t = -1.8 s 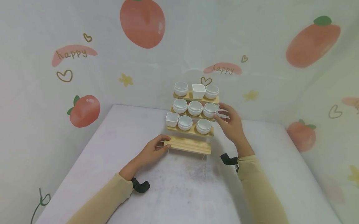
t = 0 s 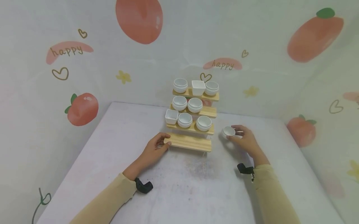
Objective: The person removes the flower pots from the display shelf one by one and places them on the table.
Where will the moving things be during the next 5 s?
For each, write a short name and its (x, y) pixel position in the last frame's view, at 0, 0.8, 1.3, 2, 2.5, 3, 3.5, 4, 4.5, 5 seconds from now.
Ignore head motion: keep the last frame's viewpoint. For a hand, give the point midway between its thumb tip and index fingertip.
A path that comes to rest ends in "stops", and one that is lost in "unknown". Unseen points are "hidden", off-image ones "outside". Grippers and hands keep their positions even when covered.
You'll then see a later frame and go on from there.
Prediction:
round white pot: (204, 123) (204, 123) (203, 123) (219, 124) (247, 131) (247, 136) stops
round white pot: (211, 88) (211, 88) (211, 88) (211, 88) (211, 88) (211, 88) (211, 88) (212, 88) (230, 94) (264, 129)
right hand: (229, 132) (226, 126) (204, 124) (221, 123) (248, 130) (249, 135) (238, 114) (213, 85) (231, 92) (265, 128)

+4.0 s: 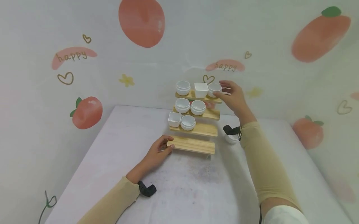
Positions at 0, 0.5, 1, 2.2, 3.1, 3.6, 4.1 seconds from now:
round white pot: (214, 90) (234, 96) (269, 131) (265, 141) stops
round white pot: (198, 107) (198, 107) (198, 107) (198, 107) (206, 107) (236, 138) (234, 150)
right hand: (216, 87) (234, 94) (270, 130) (225, 106) (207, 107) (236, 138) (234, 150)

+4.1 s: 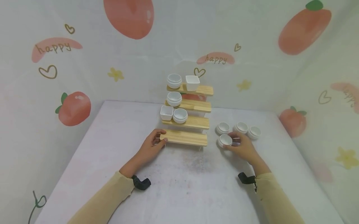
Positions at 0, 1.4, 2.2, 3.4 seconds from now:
round white pot: (180, 115) (190, 116) (243, 140) hidden
right hand: (225, 141) (191, 117) (245, 140) (191, 82)

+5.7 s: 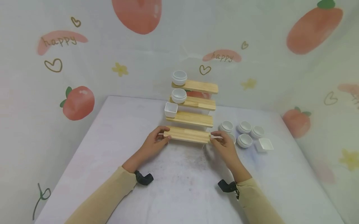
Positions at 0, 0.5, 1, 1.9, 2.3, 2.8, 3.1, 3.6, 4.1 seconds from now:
square white pot: (171, 110) (171, 110) (171, 110) (171, 110) (170, 110) (166, 108) (156, 107) (148, 116) (148, 118)
left hand: (168, 134) (158, 126) (163, 108) (169, 109) (170, 109) (164, 107) (154, 106) (146, 115) (143, 112)
right hand: (210, 136) (202, 138) stops

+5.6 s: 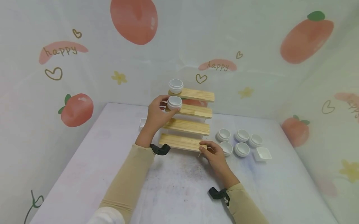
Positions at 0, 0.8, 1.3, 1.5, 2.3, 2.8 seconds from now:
round white pot: (174, 103) (131, 117) (132, 123) (132, 123) (130, 124) hidden
round white pot: (176, 86) (176, 86) (176, 86) (176, 86) (176, 86) (166, 88)
left hand: (173, 103) (128, 117) (129, 122) (130, 123) (171, 85) (165, 88)

